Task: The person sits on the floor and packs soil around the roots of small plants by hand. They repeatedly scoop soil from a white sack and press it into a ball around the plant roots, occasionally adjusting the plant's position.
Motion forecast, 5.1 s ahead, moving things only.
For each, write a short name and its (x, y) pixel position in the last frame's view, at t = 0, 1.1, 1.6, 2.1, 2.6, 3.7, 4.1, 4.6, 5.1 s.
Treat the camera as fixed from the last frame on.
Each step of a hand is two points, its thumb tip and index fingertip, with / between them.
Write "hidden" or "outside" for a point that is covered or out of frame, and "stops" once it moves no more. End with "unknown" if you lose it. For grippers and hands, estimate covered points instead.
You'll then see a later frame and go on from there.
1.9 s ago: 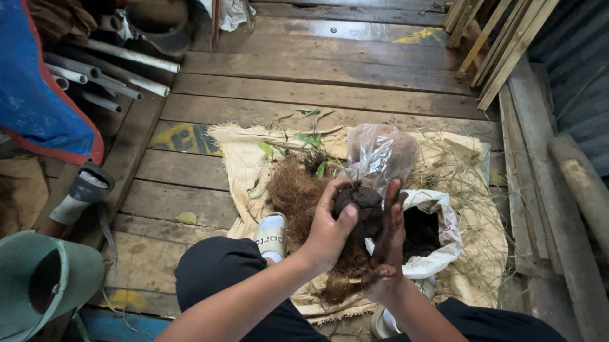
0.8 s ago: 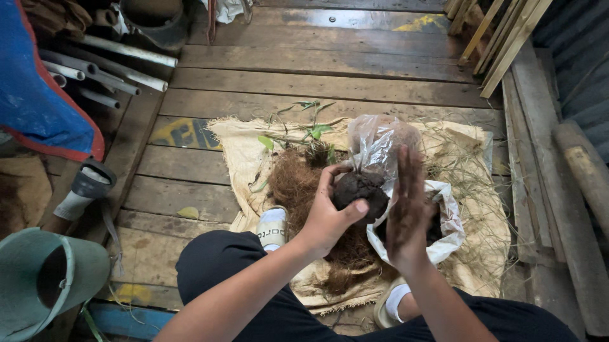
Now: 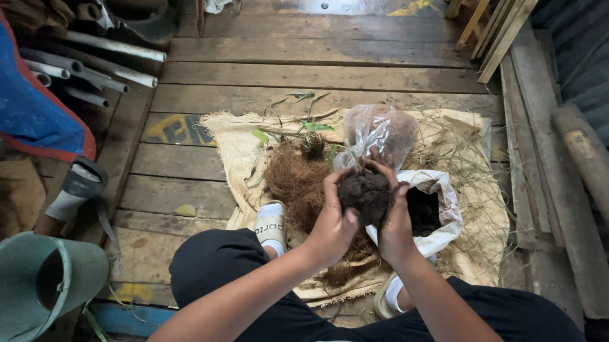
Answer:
dark soil ball with seedling: (364, 196) (380, 191) (368, 211) (359, 218) (360, 224) (368, 226) (355, 225) (348, 223) (353, 224)
left hand: (353, 209)/(350, 169) (315, 165)/(327, 154) (339, 205)/(363, 185) (338, 213)/(358, 200) (355, 216)/(360, 207) (360, 222)/(366, 210) (340, 217)/(352, 208) (320, 209)/(345, 207) (322, 209)/(349, 211)
right hand: (408, 185)/(368, 164) (414, 174)/(389, 164) (371, 216)/(378, 195) (377, 225)/(368, 201) (374, 227)/(367, 210) (369, 229)/(373, 210) (373, 229)/(361, 203) (365, 226)/(374, 197) (368, 239)/(378, 213)

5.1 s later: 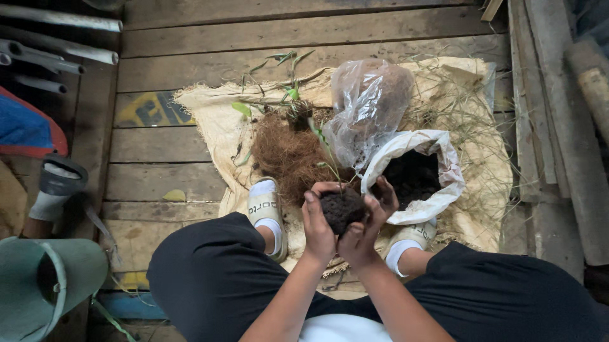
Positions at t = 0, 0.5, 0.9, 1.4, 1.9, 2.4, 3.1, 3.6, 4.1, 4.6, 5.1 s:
dark soil ball with seedling: (342, 208) (340, 204) (329, 189) (342, 197) (342, 200) (349, 201) (348, 199) (355, 202) (352, 206) (357, 209) (348, 205)
left hand: (306, 195)/(338, 193) (298, 192)/(332, 186) (300, 185)/(308, 166) (318, 199)/(317, 166) (320, 194)/(327, 167) (337, 197)/(326, 163) (326, 202)/(334, 168) (334, 212)/(346, 168) (333, 212)/(348, 171) (342, 212)/(357, 174) (318, 196)/(342, 165)
right hand: (357, 226)/(368, 195) (361, 216)/(376, 170) (392, 177)/(369, 160) (381, 191)/(355, 163) (377, 192)/(353, 166) (378, 196)/(354, 178) (367, 205)/(354, 175) (352, 211)/(352, 182) (374, 206)/(351, 180) (367, 201)/(353, 185) (374, 198)/(351, 179)

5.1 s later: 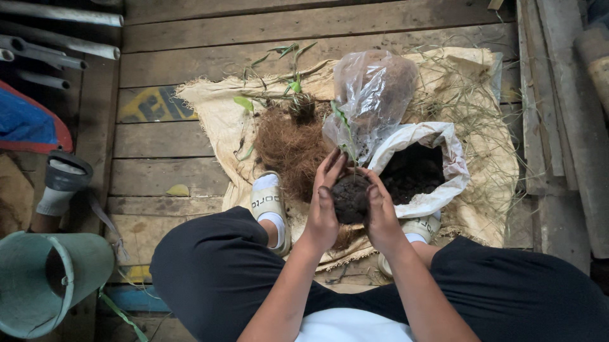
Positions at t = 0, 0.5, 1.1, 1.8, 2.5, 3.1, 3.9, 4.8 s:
dark soil ball with seedling: (351, 198) (352, 196) (341, 192) (339, 191) (345, 186) (357, 187) (363, 196) (362, 202)
left hand: (320, 189)/(345, 156) (325, 190)/(346, 157) (303, 178)/(335, 156) (298, 177)/(331, 155) (309, 184)/(339, 162) (331, 183)/(344, 169) (351, 190)/(351, 177) (353, 192)/(359, 180)
right hand: (378, 190)/(355, 170) (379, 195)/(355, 169) (342, 202)/(348, 170) (348, 194)/(350, 168) (372, 193)/(361, 159) (391, 182)/(366, 159) (400, 181)/(374, 155) (402, 186)/(370, 158)

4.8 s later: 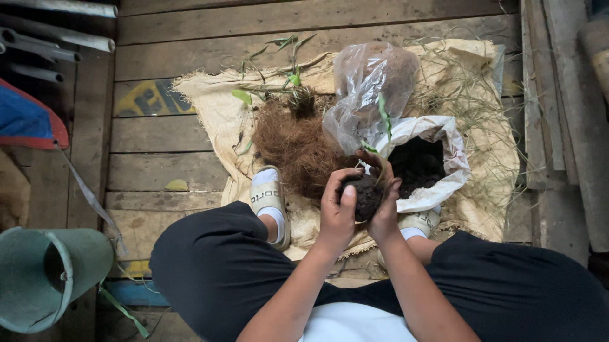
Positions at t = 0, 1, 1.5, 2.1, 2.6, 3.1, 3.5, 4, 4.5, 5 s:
dark soil ball with seedling: (361, 197) (350, 197) (342, 189) (362, 177) (359, 179) (331, 185) (323, 175) (365, 164) (349, 168) (355, 171)
left hand: (352, 187)/(358, 175) (351, 196)/(349, 176) (318, 179)/(327, 166) (328, 190)/(344, 150) (342, 187)/(345, 156) (302, 166)/(330, 154) (273, 159)/(312, 139) (358, 175)/(348, 148) (333, 181)/(330, 149) (355, 186)/(337, 147)
right hand: (401, 180)/(369, 153) (386, 192)/(362, 153) (384, 178)/(359, 151) (358, 187)/(366, 155) (368, 182)/(363, 158) (358, 198)/(352, 147) (336, 189)/(343, 149) (391, 163)/(383, 138) (357, 176)/(368, 144) (372, 175)/(370, 149)

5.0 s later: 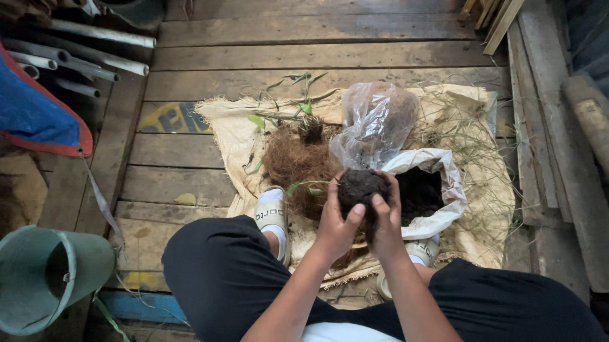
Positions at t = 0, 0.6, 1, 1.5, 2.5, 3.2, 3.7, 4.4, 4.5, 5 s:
dark soil ball with seedling: (363, 193) (361, 193) (360, 195) (360, 197) (356, 198) (346, 197) (344, 197) (344, 195) (346, 195) (340, 191)
left hand: (362, 205)/(347, 171) (358, 202)/(344, 173) (355, 201)/(348, 171) (363, 206)/(350, 175) (351, 204)/(348, 176) (353, 200)/(341, 178) (335, 200)/(337, 178) (321, 187)/(339, 181) (323, 187)/(342, 180) (316, 184)/(332, 180)
right hand: (378, 196)/(377, 174) (369, 203)/(374, 175) (392, 194)/(377, 170) (382, 198)/(373, 178) (382, 195)/(370, 179) (370, 199)/(364, 174) (374, 207)/(361, 174) (385, 209)/(370, 162) (395, 204)/(377, 159) (371, 193)/(364, 176)

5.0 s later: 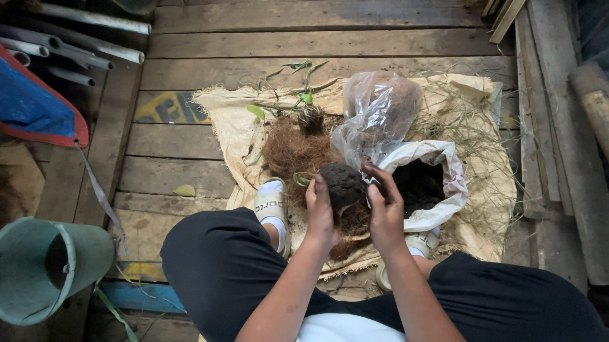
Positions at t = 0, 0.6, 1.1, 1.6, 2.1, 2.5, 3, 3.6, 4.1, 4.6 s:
dark soil ball with seedling: (340, 185) (345, 181) (363, 182) (346, 190) (331, 192) (354, 206) (342, 211) (349, 216) (364, 201) (365, 193)
left hand: (316, 177)/(332, 173) (326, 177)/(332, 166) (344, 186)/(342, 165) (328, 179)/(336, 169) (305, 174)/(326, 170) (349, 193)/(356, 183) (295, 182)/(327, 163) (319, 195)/(352, 160) (308, 192)/(346, 165) (335, 181)/(364, 171)
right hand: (371, 187)/(365, 169) (357, 193)/(364, 165) (355, 195)/(377, 167) (336, 213)/(361, 181) (348, 215)/(351, 177) (403, 196)/(380, 163) (359, 219)/(350, 183) (369, 201)/(348, 193) (393, 191)/(372, 175) (399, 187)/(380, 162)

